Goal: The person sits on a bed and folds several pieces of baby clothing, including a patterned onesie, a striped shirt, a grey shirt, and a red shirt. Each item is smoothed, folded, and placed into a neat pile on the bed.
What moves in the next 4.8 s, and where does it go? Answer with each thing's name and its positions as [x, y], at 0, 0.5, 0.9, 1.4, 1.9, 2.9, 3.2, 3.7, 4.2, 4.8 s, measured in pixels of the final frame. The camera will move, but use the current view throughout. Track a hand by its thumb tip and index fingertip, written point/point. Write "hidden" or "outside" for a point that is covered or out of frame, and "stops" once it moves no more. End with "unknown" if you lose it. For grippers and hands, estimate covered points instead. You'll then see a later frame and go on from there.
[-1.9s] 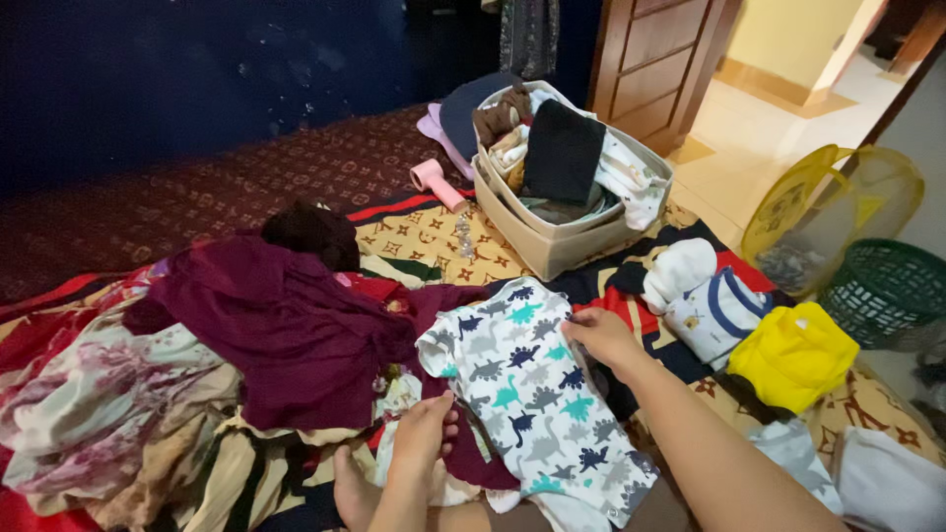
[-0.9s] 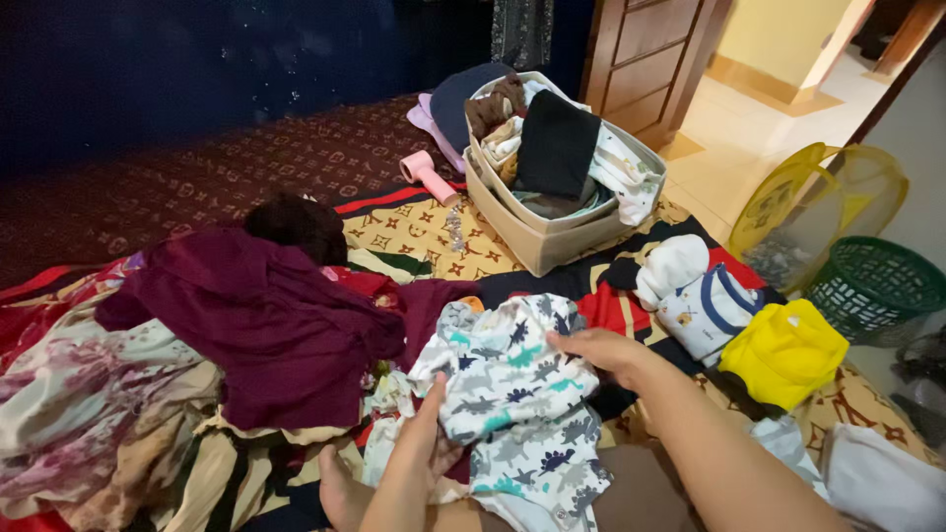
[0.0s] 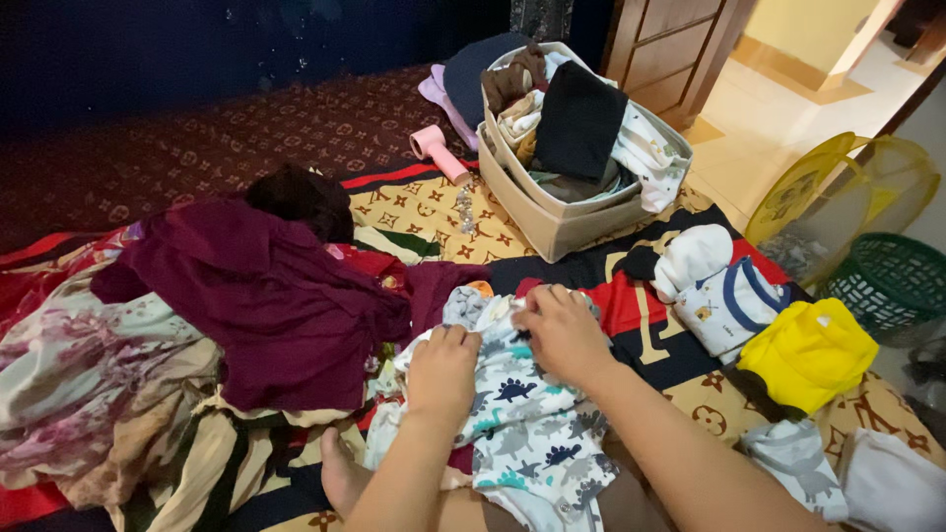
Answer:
left hand: [466, 360]/[475, 344] [454, 370]/[451, 374] [459, 344]/[465, 328] [570, 420]/[568, 362] [573, 423]/[571, 369] [537, 403]/[532, 379] [442, 363]/[414, 358] [432, 367]/[419, 371] [425, 367]/[411, 369] [419, 365]/[421, 363]
right hand: [534, 333]/[519, 325] [517, 342]/[509, 328] [527, 321]/[518, 310] [537, 317]/[522, 314] [527, 287]/[529, 284] [526, 313]/[529, 275] [465, 340]/[475, 347] [456, 352]/[466, 349] [462, 326]/[464, 312] [446, 342]/[436, 338]

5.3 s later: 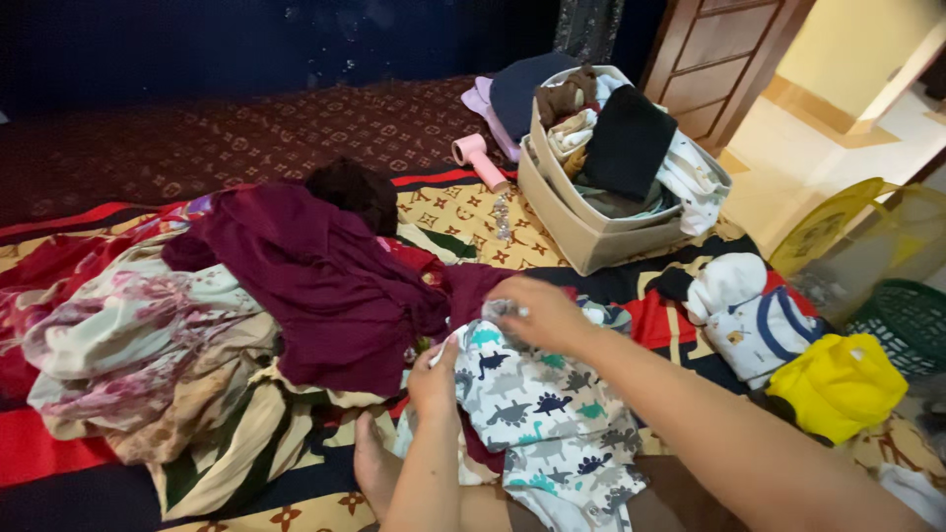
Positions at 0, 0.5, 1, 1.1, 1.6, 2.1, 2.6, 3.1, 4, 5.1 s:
white dinosaur-print onesie: [547, 411] [556, 411] [556, 403] [556, 399] [558, 395] [563, 391] [561, 390] [561, 386] [553, 380] [613, 412]
left hand: [452, 342]/[451, 349] [471, 345]/[455, 332] [533, 375]/[524, 342] [545, 354]/[544, 339] [553, 312]/[543, 307] [544, 308]/[537, 300] [547, 316]/[552, 316] [543, 301]/[545, 300] [549, 387]/[539, 336] [617, 374]/[618, 315]
right hand: [510, 317]/[498, 299] [572, 286]/[574, 279] [586, 292]/[591, 292] [583, 293]/[587, 291] [579, 299]/[580, 292] [577, 298]/[578, 293] [589, 293]/[586, 291] [584, 296]/[592, 271] [552, 342]/[549, 316] [605, 363]/[603, 342]

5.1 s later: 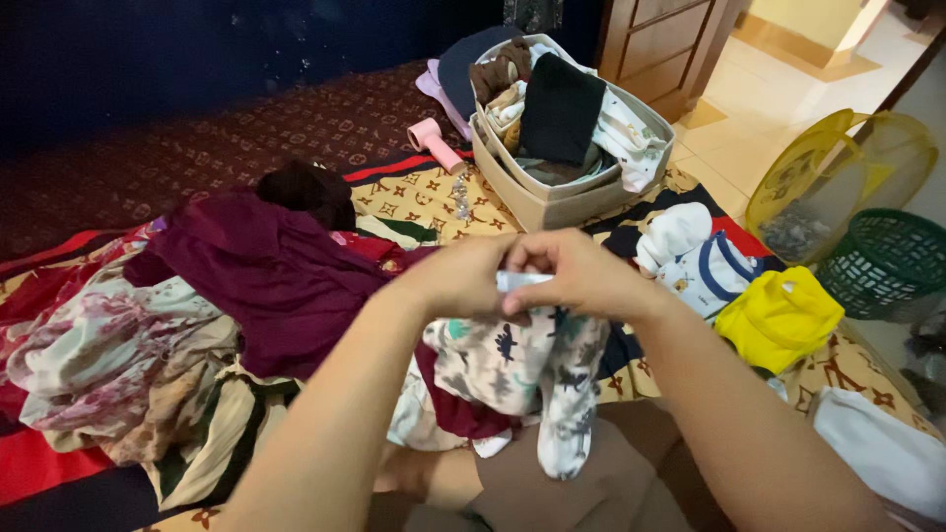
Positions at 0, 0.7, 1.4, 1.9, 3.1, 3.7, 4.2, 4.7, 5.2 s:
white dinosaur-print onesie: [525, 355] [526, 284] [499, 330] [491, 318] [498, 321] [498, 312] [505, 329] [505, 334] [510, 342]
left hand: [523, 320]/[526, 267] [404, 267]/[419, 237] [435, 423]/[441, 394] [415, 342]/[405, 350] [430, 340]/[413, 335] [481, 347]/[468, 307] [417, 332]/[414, 314] [448, 400]/[442, 387] [457, 379]/[450, 369]
right hand: [510, 311]/[513, 293] [630, 248]/[625, 226] [614, 341]/[583, 333] [565, 279]/[589, 285] [576, 281]/[595, 275] [561, 287]/[563, 245] [569, 273]/[566, 262] [603, 327]/[588, 317] [567, 303]/[574, 321]

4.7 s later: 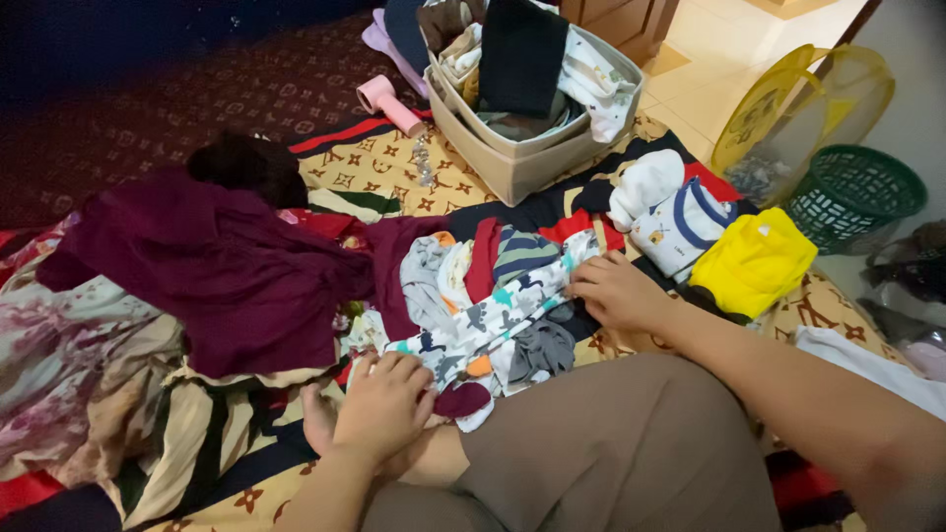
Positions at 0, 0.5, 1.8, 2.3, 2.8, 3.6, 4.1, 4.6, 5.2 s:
white dinosaur-print onesie: [488, 318] [493, 324] [512, 328] [530, 382] [554, 393] [626, 441] [658, 443] [692, 516] [709, 471]
left hand: [432, 393]/[426, 381] [440, 369]/[432, 359] [471, 390]/[490, 358] [497, 391]/[535, 356] [534, 374]/[587, 377] [612, 490]/[658, 443] [614, 395]/[701, 428] [691, 458]/[721, 474] outside/[715, 440]
right hand: [588, 301]/[572, 292] [549, 278]/[557, 295] [556, 226]/[543, 217] [566, 324]/[527, 303] [589, 325]/[553, 315] [719, 446]/[635, 380] outside/[669, 531] outside [783, 471]/[761, 467]

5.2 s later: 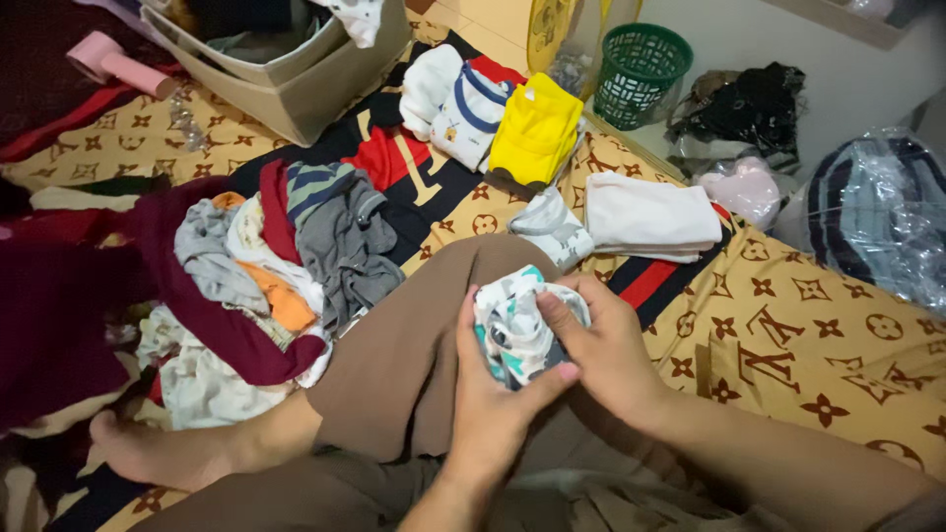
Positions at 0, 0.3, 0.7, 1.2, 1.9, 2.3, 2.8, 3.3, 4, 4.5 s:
white dinosaur-print onesie: [525, 328] [500, 327] [502, 321] [517, 325] [544, 211] [531, 209] [533, 226] stops
navy and green striped shirt: [315, 186] [315, 186] [315, 186] [315, 186] [315, 186] [315, 186] [315, 186] [315, 186] [301, 198] [227, 231]
left hand: [548, 356]/[490, 295] [502, 335]/[468, 308] [530, 329]/[490, 289] [538, 337]/[492, 295] [491, 317]/[487, 297] [493, 324]/[491, 306] [484, 319]/[495, 312] [486, 348]/[474, 324] [267, 302]/[231, 275] [285, 290]/[212, 265]
right hand: [547, 299]/[541, 305] [538, 317]/[545, 286] [541, 303]/[540, 270] [528, 294]/[528, 283] [556, 183]/[565, 173] [510, 250]/[497, 203] [563, 197]/[549, 162] [507, 213]/[494, 162] [322, 180]/[314, 167] [259, 207]/[223, 205]

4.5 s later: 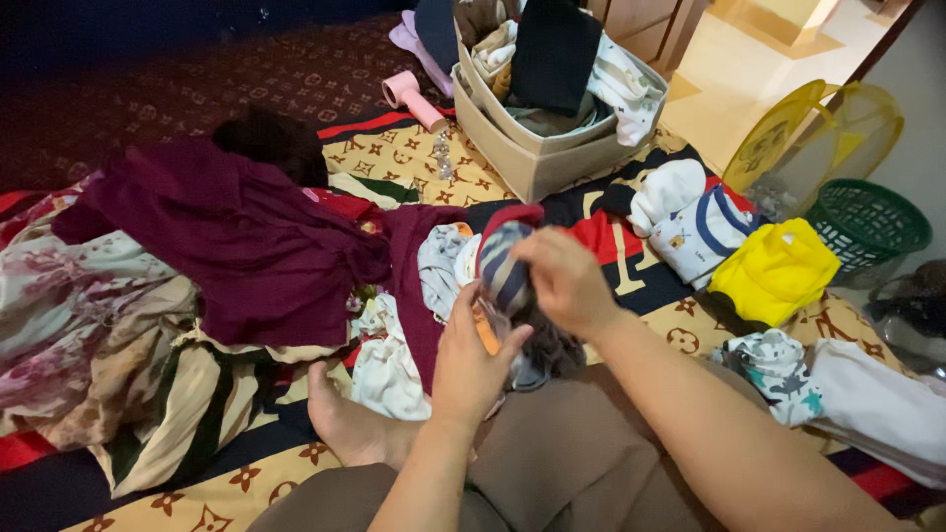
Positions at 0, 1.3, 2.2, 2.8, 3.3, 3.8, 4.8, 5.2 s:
navy and green striped shirt: [507, 269] [454, 347] [482, 286] [477, 290] [498, 247] [564, 300] [583, 293] [508, 291]
left hand: [521, 334]/[472, 288] [410, 314]/[437, 301] [390, 315]/[388, 319] [386, 325]/[366, 317] [345, 257]/[353, 247] [343, 258]/[315, 242] [368, 364]/[354, 345] [359, 214]/[324, 193]
right hand: [540, 260]/[521, 250] [489, 319]/[477, 279] [593, 240]/[609, 228] [553, 288]/[548, 269] [633, 177]/[632, 158] [774, 82]/[767, 71] [757, 150]/[744, 141] [590, 163]/[607, 137]

